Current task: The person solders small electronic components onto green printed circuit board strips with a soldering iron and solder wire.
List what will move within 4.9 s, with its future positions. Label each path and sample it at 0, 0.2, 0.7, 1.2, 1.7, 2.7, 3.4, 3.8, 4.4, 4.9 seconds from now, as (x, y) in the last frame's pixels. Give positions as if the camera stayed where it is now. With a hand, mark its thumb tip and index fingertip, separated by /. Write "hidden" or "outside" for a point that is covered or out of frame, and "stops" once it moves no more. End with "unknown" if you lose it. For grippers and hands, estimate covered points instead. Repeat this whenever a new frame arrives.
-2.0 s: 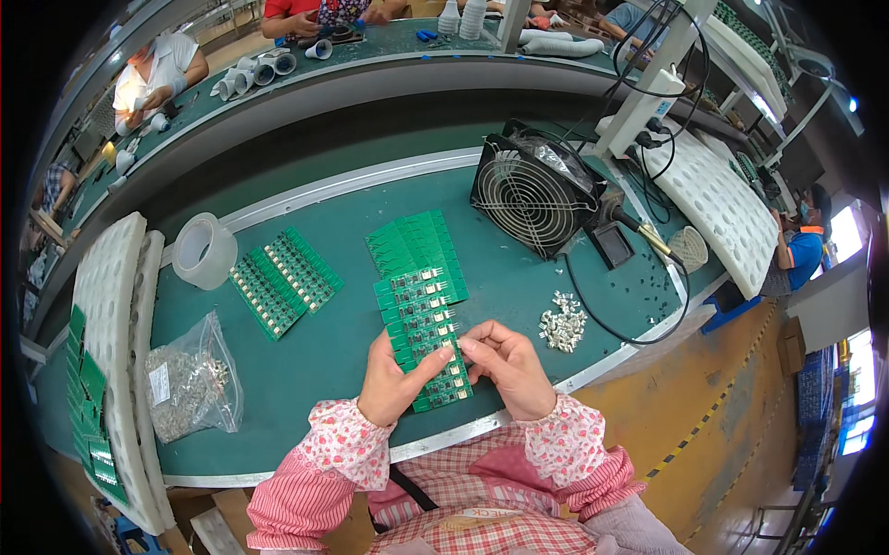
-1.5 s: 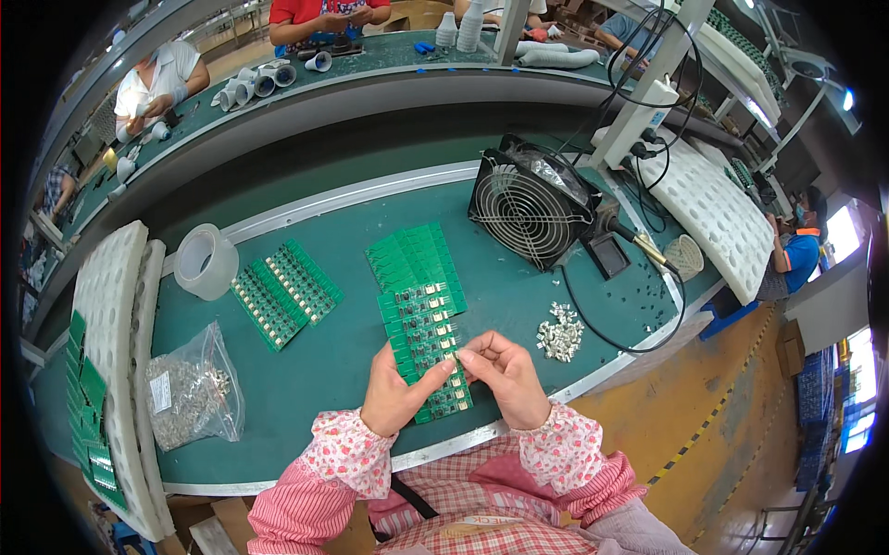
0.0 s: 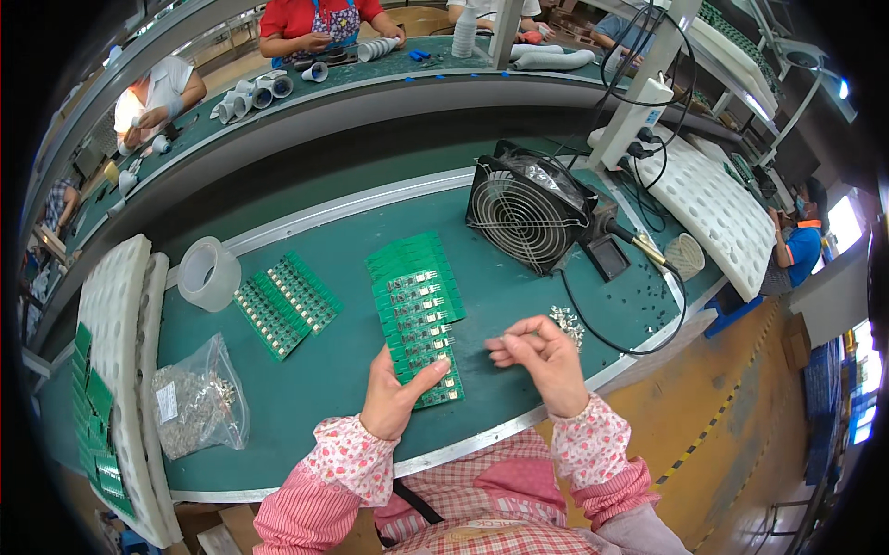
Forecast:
small silver connector: (488, 344) (471, 358) (450, 355) (453, 361) hidden hidden hidden hidden hidden hidden
small silver connector: hidden hidden hidden hidden (539, 330) (492, 356) (454, 362) (453, 363) hidden hidden
right hand: (512, 337)/(508, 332) (480, 357)/(478, 353) (460, 358)/(453, 356) (457, 361)/(456, 358) (549, 340)/(551, 325) (497, 356)/(499, 343) (459, 365)/(461, 365) (459, 364)/(460, 366) (477, 362)/(482, 358) (558, 357)/(559, 346)

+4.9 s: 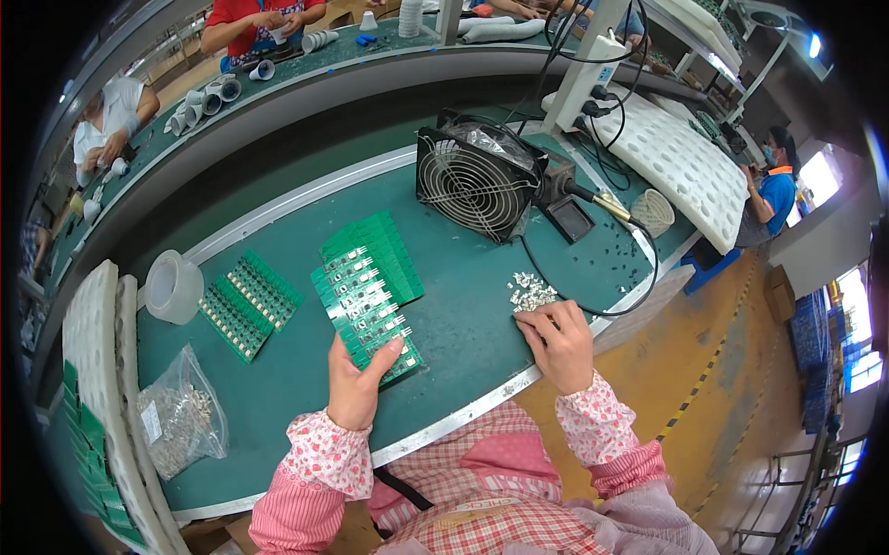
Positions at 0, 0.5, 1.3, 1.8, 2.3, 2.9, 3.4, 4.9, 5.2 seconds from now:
small silver connector: hidden hidden (460, 307) (452, 308) (469, 310) (437, 340) (417, 350) hidden hidden
right hand: (526, 327)/(526, 316) (515, 291)/(519, 281) (477, 325)/(478, 318) (467, 315)/(464, 305) (481, 313)/(482, 304) (447, 344)/(445, 335) (426, 353)/(422, 350) (513, 343)/(514, 332) (511, 344)/(512, 335)

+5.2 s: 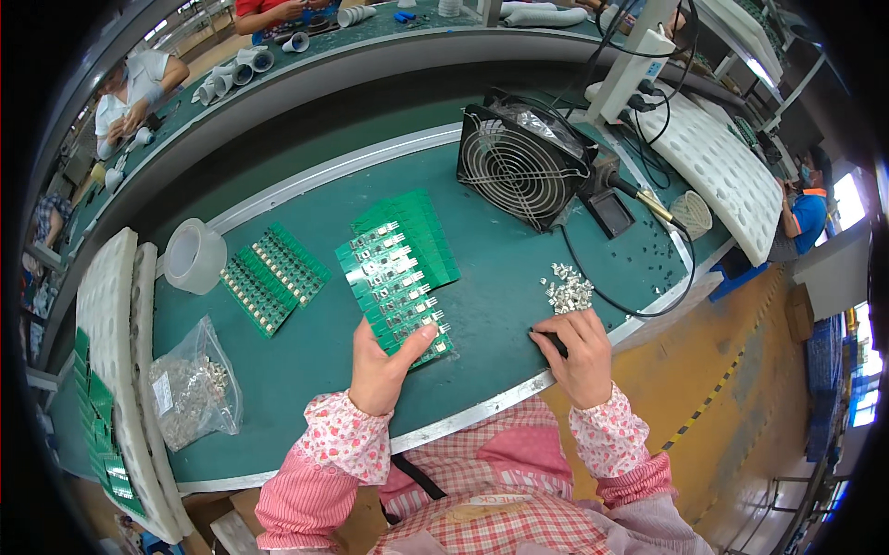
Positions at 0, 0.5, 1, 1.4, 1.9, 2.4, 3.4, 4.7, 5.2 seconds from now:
green circuit board strip: (394, 296) (393, 295) (389, 295) (384, 294) (380, 294) (389, 295) (385, 297) (464, 341) (463, 339)
small silver connector: (531, 330) (510, 327) (470, 336) (453, 338) (442, 343) (448, 346) (450, 348) hidden hidden
left hand: (428, 328)/(418, 307) (434, 330)/(422, 307) (431, 331)/(419, 313) (426, 329)/(415, 313) (427, 331)/(413, 315) (430, 331)/(421, 318) (425, 333)/(418, 321) stops
right hand: (543, 336)/(545, 327) (519, 334)/(520, 322) (478, 340)/(478, 330) (464, 343)/(459, 336) (456, 343)/(450, 345) (461, 343)/(457, 341) (434, 357)/(434, 347) (523, 363)/(530, 350) (516, 361)/(530, 348)

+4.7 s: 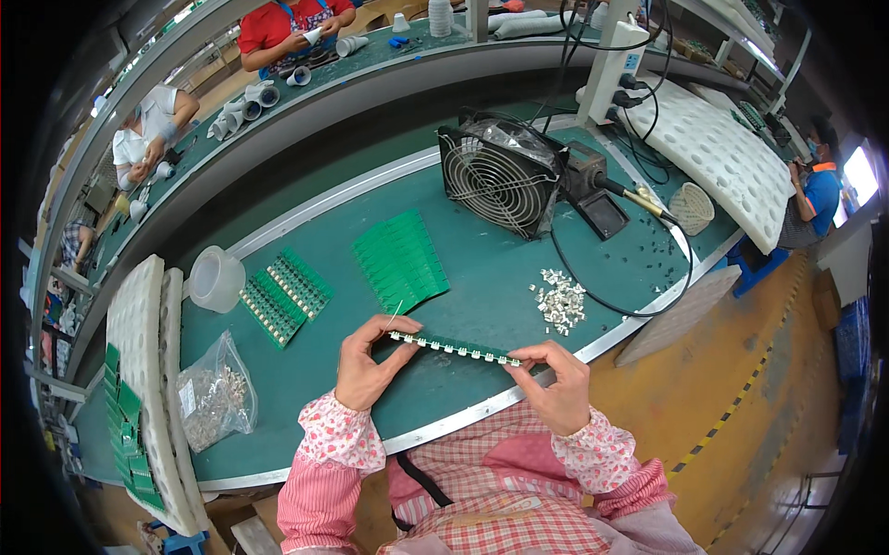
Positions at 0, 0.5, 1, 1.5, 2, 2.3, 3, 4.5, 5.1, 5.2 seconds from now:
green circuit board strip: (454, 348) (453, 347) (456, 346) (456, 352) (455, 379) (455, 388) stops
soldering iron: (624, 191) (624, 191) (624, 191) (624, 191) (624, 191) (624, 191) (624, 191) (608, 391) (595, 386) (593, 386)
thin solder wire: (396, 311) (397, 318) (399, 319) (390, 330) (358, 386) (364, 407) (368, 407) (442, 428) (449, 421) (449, 421)
left hand: (414, 347)/(413, 330) (413, 349)/(411, 335) (415, 350)/(414, 337) (405, 362)/(407, 347) (394, 405)/(408, 391) (397, 418)/(416, 406) (424, 422)/(419, 392) (484, 423)/(478, 425) (494, 418)/(483, 423) (496, 418)/(486, 423)
right hand: (513, 367)/(517, 355) (504, 366)/(518, 353) (506, 360)/(521, 347) (509, 359)/(519, 345) (510, 388)/(514, 366) (516, 400)/(515, 371) (522, 392)/(526, 366) (579, 399)/(583, 386) (592, 382)/(598, 376) (589, 381)/(596, 377)

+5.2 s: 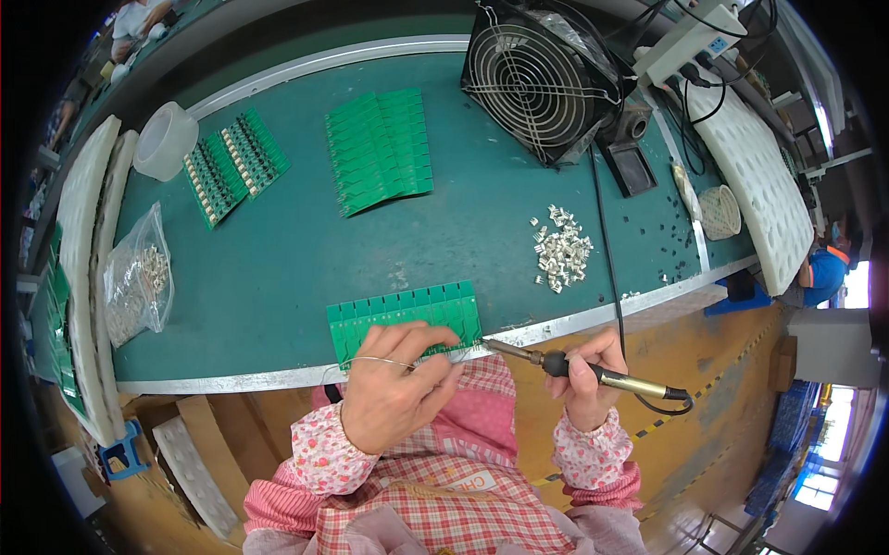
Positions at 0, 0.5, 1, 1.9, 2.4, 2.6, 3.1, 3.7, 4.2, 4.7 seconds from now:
soldering iron: (578, 368) (581, 365) (577, 371) (567, 377) (551, 377) (551, 378) (553, 385) (537, 385) (534, 386) (546, 386)
thin solder wire: (392, 361) (399, 362) (386, 360) (375, 372) (378, 362) (380, 360) (372, 363) (367, 362) (369, 359) (352, 366)
left hand: (450, 371)/(436, 375) (455, 369)/(442, 374) (441, 372)/(430, 378) (431, 374)/(419, 378) (427, 374)/(417, 377) (431, 371)/(421, 374) (426, 375)/(411, 380) (419, 376)/(406, 378) (421, 371)/(405, 377) (402, 378)/(387, 383)
right hand: (573, 359)/(580, 355) (579, 350)/(585, 353) (586, 351)/(585, 357) (576, 359)/(579, 364) (560, 357)/(563, 360) (554, 359)/(563, 363) (561, 366)/(567, 368) (546, 362)/(551, 367) (546, 365)/(553, 370) (561, 366)/(566, 368)

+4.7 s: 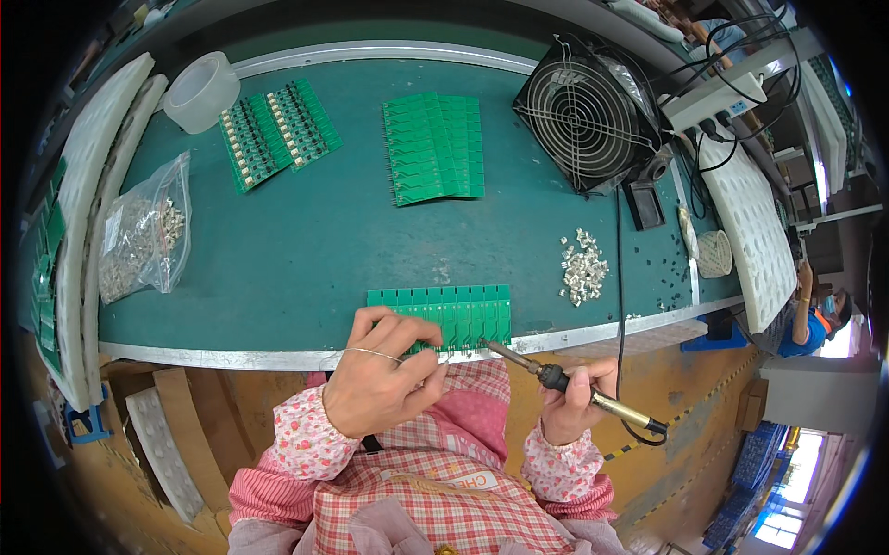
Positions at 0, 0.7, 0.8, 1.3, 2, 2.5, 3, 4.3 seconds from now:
soldering iron: (571, 384) (567, 380) (575, 376) (551, 387) (547, 388) (552, 386) (529, 391) (527, 403)
thin solder wire: (382, 354) (389, 351) (384, 350) (388, 351) (392, 348) (392, 389) (331, 382) (353, 363)
left hand: (430, 370)/(417, 373) (436, 366)/(422, 371) (431, 367)/(419, 370) (435, 368)/(427, 368) (437, 363)/(427, 365) (434, 399)/(432, 394) (399, 389)/(386, 394) (407, 367)/(397, 374)
right hand: (578, 370)/(580, 373) (572, 364)/(569, 369) (584, 365)/(584, 366) (552, 376)/(559, 373) (548, 377)/(556, 374) (525, 390)/(533, 377) (500, 388)/(523, 371) (513, 400)/(529, 390)

